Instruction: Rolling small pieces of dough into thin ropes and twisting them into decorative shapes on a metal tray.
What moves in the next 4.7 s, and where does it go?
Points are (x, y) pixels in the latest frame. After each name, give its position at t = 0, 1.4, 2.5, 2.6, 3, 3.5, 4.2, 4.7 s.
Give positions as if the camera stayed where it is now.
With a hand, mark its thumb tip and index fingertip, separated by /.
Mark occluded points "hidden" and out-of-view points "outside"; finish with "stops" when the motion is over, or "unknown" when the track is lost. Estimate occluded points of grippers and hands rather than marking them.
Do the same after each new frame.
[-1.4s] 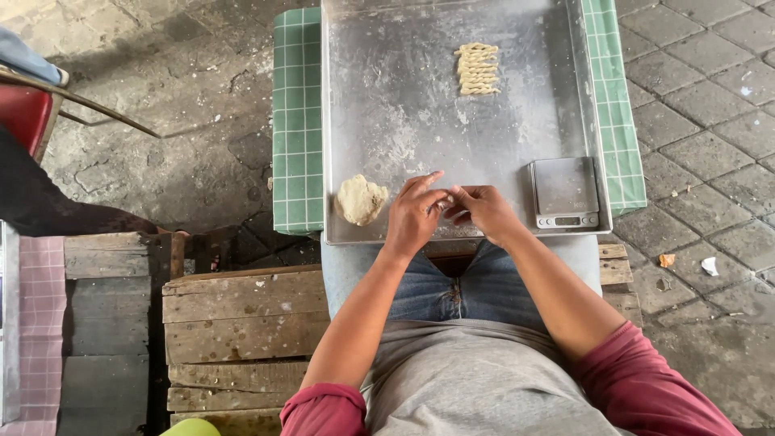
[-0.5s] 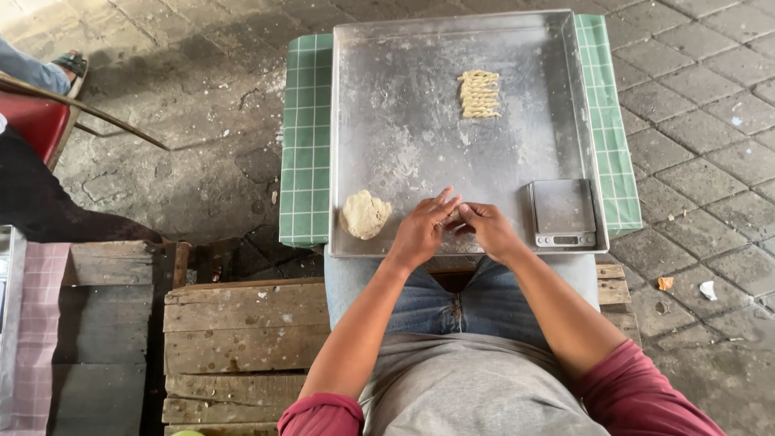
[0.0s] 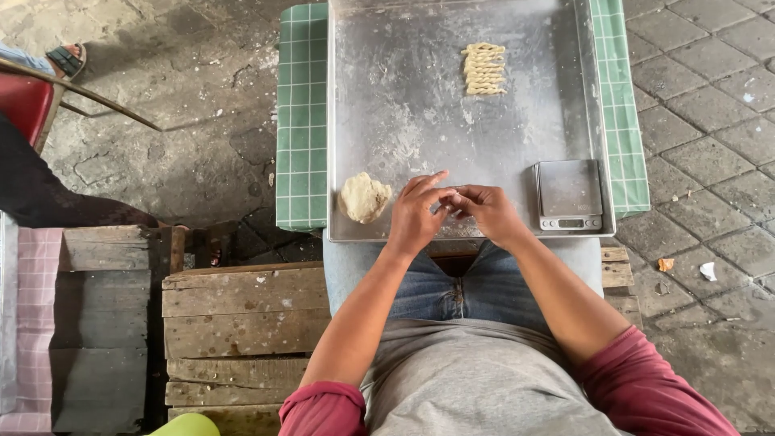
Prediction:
small piece of dough: (448, 202) (451, 198) (570, 182) (570, 183) (572, 180) (572, 180) (465, 199) (465, 203)
left hand: (451, 203)/(452, 193) (449, 200)/(442, 173) (440, 198)/(446, 192) (440, 198)/(446, 192) (439, 197)/(446, 190) (440, 197)/(447, 190) (456, 203)/(458, 195) (459, 208)/(462, 201)
right hand: (450, 194)/(445, 196) (446, 200)/(449, 192) (567, 185)/(574, 181) (568, 181)/(573, 178) (629, 161)/(617, 158) (581, 173)/(588, 163) (470, 189)/(462, 195) (463, 202)/(462, 195)

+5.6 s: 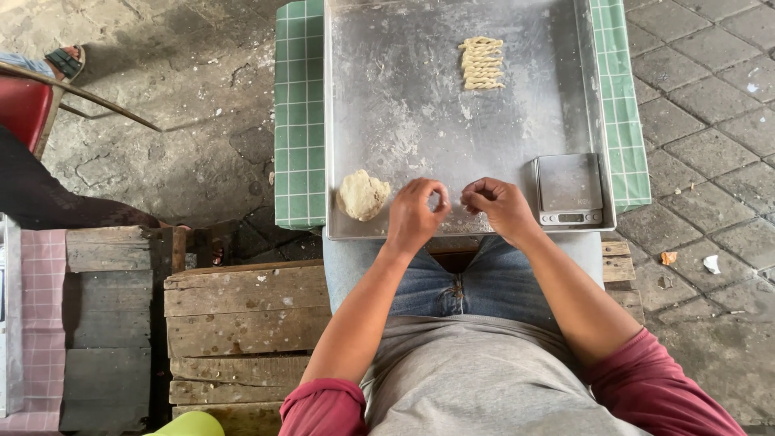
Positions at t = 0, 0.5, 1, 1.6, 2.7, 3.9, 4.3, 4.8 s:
small piece of dough: (464, 201) (466, 195) (468, 196) (480, 189) hidden hidden hidden hidden
left hand: (446, 198)/(446, 198) (367, 193)/(363, 187) (368, 190)/(373, 184) (374, 190)/(374, 175) (330, 93)/(314, 95) (327, 90)/(329, 105) stops
right hand: (462, 195)/(464, 195) (469, 196)/(466, 190) (472, 189)/(471, 192) (482, 181)/(470, 190) (460, 172)/(441, 151) (400, 147)/(408, 101) (406, 181)/(420, 128) (384, 129)/(401, 82)

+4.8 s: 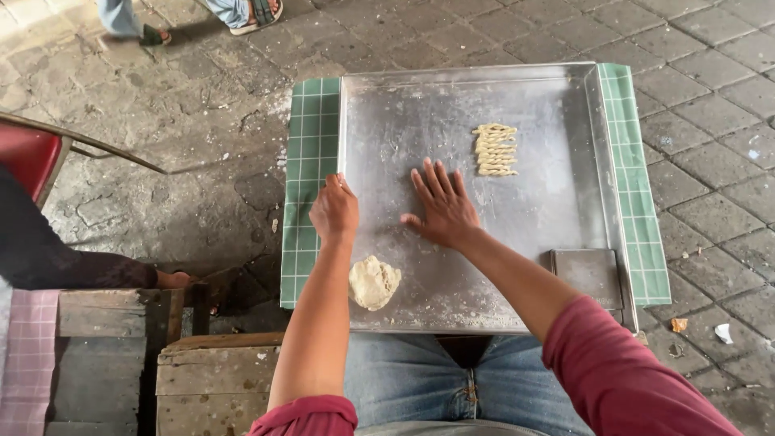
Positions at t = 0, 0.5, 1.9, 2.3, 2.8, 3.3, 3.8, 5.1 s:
small piece of dough: hidden hidden (470, 217) (458, 220) (443, 222) hidden hidden hidden
left hand: (339, 178)/(341, 189) (340, 177)/(342, 188) (341, 179)/(341, 189) (340, 178)/(343, 188) (340, 177)/(342, 188) (340, 177)/(341, 189) (340, 179)/(342, 189) (447, 265)/(442, 228)
right hand: (395, 223)/(414, 173) (402, 245)/(417, 190) (387, 221)/(399, 173) (402, 273)/(410, 220) (396, 188)/(401, 151) (398, 235)/(406, 181) (406, 267)/(415, 211) (457, 258)/(448, 226)

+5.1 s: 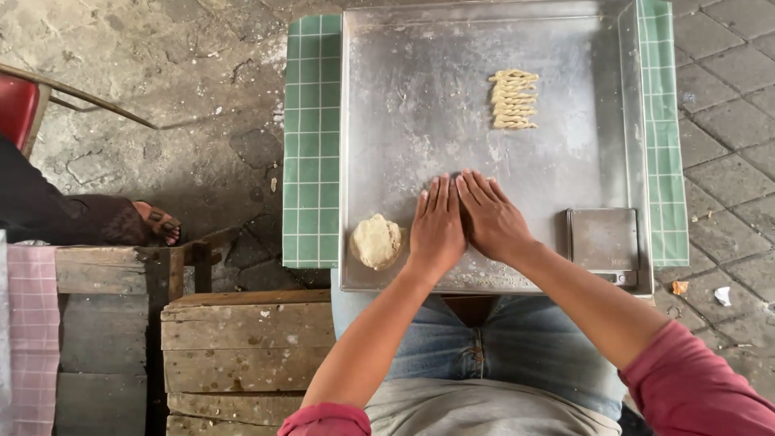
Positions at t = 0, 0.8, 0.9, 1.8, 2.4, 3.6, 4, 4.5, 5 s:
small piece of dough: hidden (461, 186) (462, 189) (468, 188) (477, 206) stops
left hand: (457, 223)/(453, 185) (454, 225)/(452, 190) (459, 230)/(452, 194) (455, 213)/(448, 185) (475, 245)/(469, 209) (470, 234)/(467, 201) (469, 233)/(463, 198) (466, 241)/(467, 202) (472, 234)/(469, 200)
right hand: (467, 217)/(459, 182) (467, 222)/(469, 185) (469, 228)/(471, 191) (487, 217)/(487, 181) (484, 242)/(482, 209) (488, 233)/(498, 194) (490, 230)/(503, 192) (475, 240)/(480, 203) (482, 231)/(487, 198)

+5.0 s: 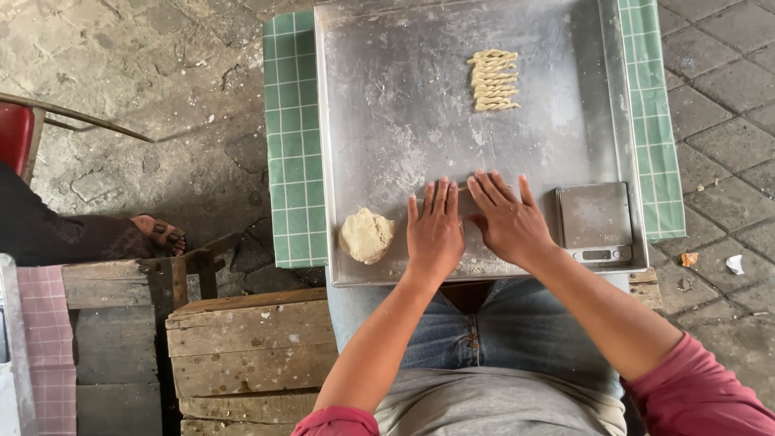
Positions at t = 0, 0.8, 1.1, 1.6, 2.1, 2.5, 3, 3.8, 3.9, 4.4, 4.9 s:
small piece of dough: (464, 188) (464, 191) (467, 191) (460, 198) (461, 203) (471, 203) (460, 210) (461, 226) (460, 226) (458, 238) (457, 239)
left hand: (458, 221)/(453, 186) (431, 205)/(430, 198) (442, 210)/(444, 210) (458, 223)/(449, 209) (450, 221)/(451, 203) (464, 195)/(471, 193) (443, 208)/(446, 207) (449, 230)/(454, 221) (450, 229)/(452, 223) (447, 241)/(446, 241) (443, 244)/(444, 239)
right hand: (468, 217)/(472, 183) (502, 190)/(503, 185) (502, 194)/(503, 194) (467, 210)/(468, 210) (454, 223)/(463, 207) (463, 222)/(474, 211) (471, 229)/(476, 215) (472, 240)/(474, 232) stops

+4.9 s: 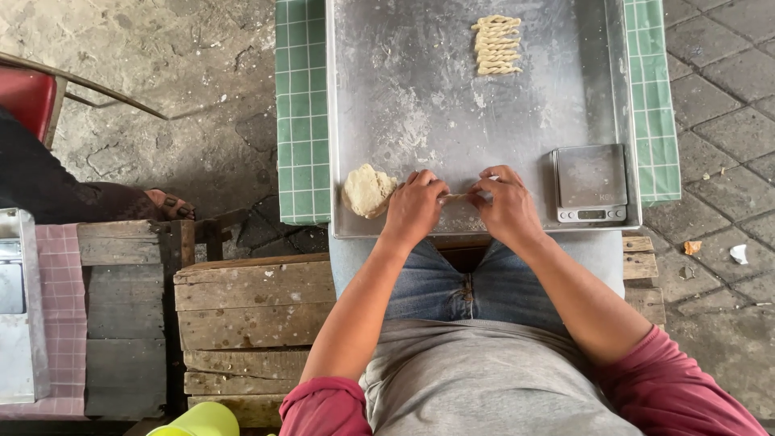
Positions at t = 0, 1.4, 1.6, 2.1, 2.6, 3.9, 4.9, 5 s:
small piece of dough: (457, 195) (458, 201) (459, 203) (462, 206) (456, 206) (454, 209) (480, 139) (493, 108)
left hand: (443, 201)/(444, 196) (443, 209)/(442, 206) (443, 208)/(441, 208) (444, 205)/(444, 200) (436, 207)/(442, 203) (437, 209)/(439, 208) (465, 143)/(467, 137) (476, 111)/(479, 106)
right hand: (470, 197)/(471, 193) (472, 200)/(473, 194) (479, 201)/(480, 201) (487, 200)/(496, 198) (473, 206)/(478, 203) (473, 208)/(476, 206) (496, 143)/(499, 138) (509, 106)/(514, 105)

